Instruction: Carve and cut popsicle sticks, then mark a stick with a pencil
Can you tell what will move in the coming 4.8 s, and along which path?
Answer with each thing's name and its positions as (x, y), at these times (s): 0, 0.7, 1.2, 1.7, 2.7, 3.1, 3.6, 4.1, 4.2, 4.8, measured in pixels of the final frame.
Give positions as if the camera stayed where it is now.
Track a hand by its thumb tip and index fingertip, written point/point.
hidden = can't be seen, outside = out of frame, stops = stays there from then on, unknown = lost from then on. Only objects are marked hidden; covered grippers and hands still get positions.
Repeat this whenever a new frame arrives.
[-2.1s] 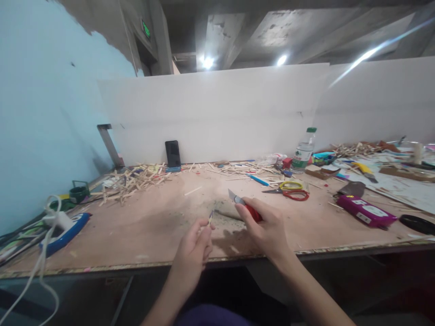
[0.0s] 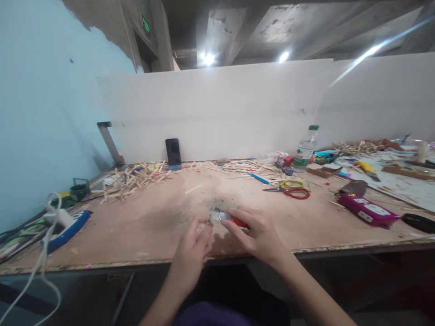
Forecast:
red utility knife: (235, 220) (234, 222) (234, 221) (246, 209) (234, 223) (234, 221) (237, 221) (236, 222) (236, 222) (248, 214)
right hand: (221, 222)/(224, 218) (219, 223)/(223, 221) (220, 222)/(223, 218) (230, 210)/(233, 208) (220, 224)/(224, 223) (221, 221)/(224, 218) (223, 222)/(226, 219) (220, 223)/(224, 220) (220, 223)/(225, 220) (231, 212)/(234, 211)

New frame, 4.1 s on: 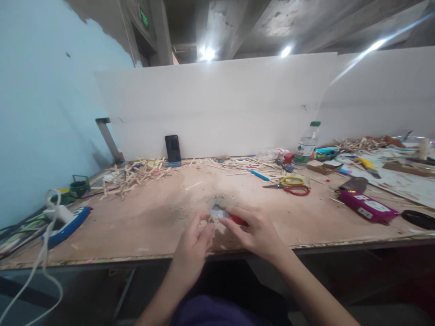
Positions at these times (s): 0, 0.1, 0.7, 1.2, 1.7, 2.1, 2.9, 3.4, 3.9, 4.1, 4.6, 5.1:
red utility knife: (235, 218) (235, 218) (247, 210) (235, 219) (234, 218) (242, 214) (236, 218) (237, 219) (236, 219) (235, 219) (232, 217) (238, 213)
right hand: (220, 219)/(224, 217) (220, 219)/(224, 216) (230, 208)/(233, 207) (219, 220)/(224, 219) (219, 219)/(224, 217) (226, 214)/(229, 212) (220, 220)/(226, 218) (222, 220)/(227, 219) (220, 221)/(225, 220) (220, 221)/(226, 219) (218, 218)/(224, 216) (221, 214)/(225, 212)

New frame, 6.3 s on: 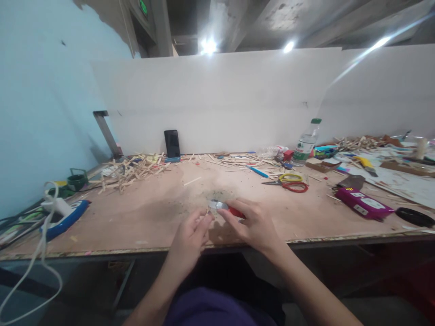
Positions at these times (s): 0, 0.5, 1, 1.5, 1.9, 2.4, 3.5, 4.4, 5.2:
red utility knife: (234, 211) (240, 203) (233, 213) (232, 213) (236, 210) (241, 202) (268, 196) (273, 200) (273, 200)
green pencil with purple spots: (207, 215) (209, 211) (207, 215) (206, 214) (206, 212) (204, 210) (149, 205) hidden (158, 198)
left hand: (214, 213)/(215, 221) (214, 214)/(215, 221) (210, 212)/(213, 219) (211, 213)/(213, 219) (210, 214)/(213, 220) (208, 213)/(210, 220) (157, 202)/(154, 198) (219, 173)/(217, 167) (207, 164)/(202, 166)
right hand: (218, 212)/(224, 211) (224, 202)/(230, 203) (216, 213)/(222, 212) (216, 214)/(222, 212) (220, 210)/(225, 208) (228, 201)/(233, 201) (257, 202)/(258, 196) (239, 165)/(240, 160) (240, 153)/(242, 152)

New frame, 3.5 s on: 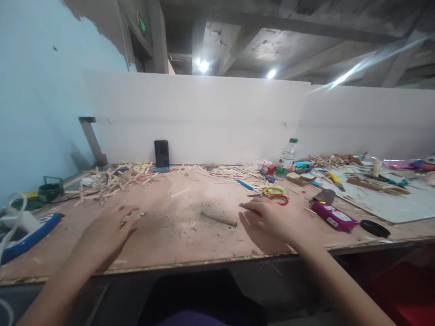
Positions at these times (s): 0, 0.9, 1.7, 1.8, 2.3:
green pencil with purple spots: (133, 218) hidden (144, 211) (144, 211) hidden
left hand: (143, 216)/(140, 210) (209, 185)/(207, 179) (197, 176)/(192, 178) (198, 176)/(193, 178) (203, 171)/(202, 179)
right hand: (244, 216)/(245, 209) (228, 178)/(229, 173) (229, 166)/(231, 165) (229, 166)/(231, 166) (210, 165)/(217, 171)

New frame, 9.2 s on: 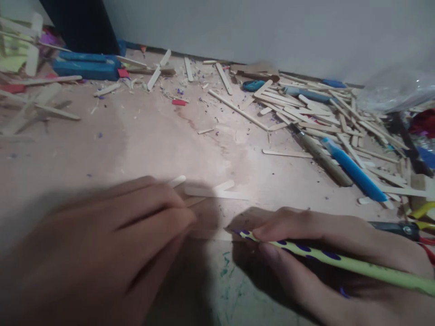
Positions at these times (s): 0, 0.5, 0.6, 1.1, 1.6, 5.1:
green pencil with purple spots: (336, 260) (339, 258) (334, 268) (304, 277) (298, 273) (312, 273)
right hand: (252, 245)/(247, 248) (254, 244)/(246, 247) (252, 249)/(246, 252) (234, 248)/(230, 261) (239, 250)/(229, 262) (241, 246)/(245, 261)

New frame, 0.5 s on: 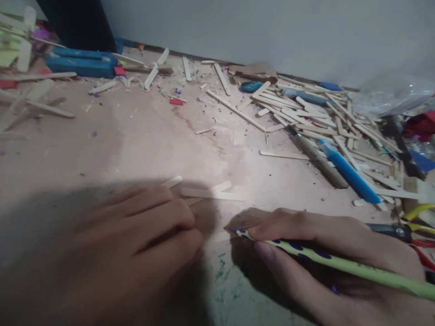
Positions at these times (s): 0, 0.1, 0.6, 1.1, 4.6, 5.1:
green pencil with purple spots: (333, 261) (328, 270) (298, 280) (292, 276) (306, 276) (313, 265)
right hand: (249, 246)/(242, 249) (247, 251)/(241, 254) (229, 250)/(225, 263) (235, 252)/(223, 264) (236, 247)/(239, 263) (250, 235)/(245, 253)

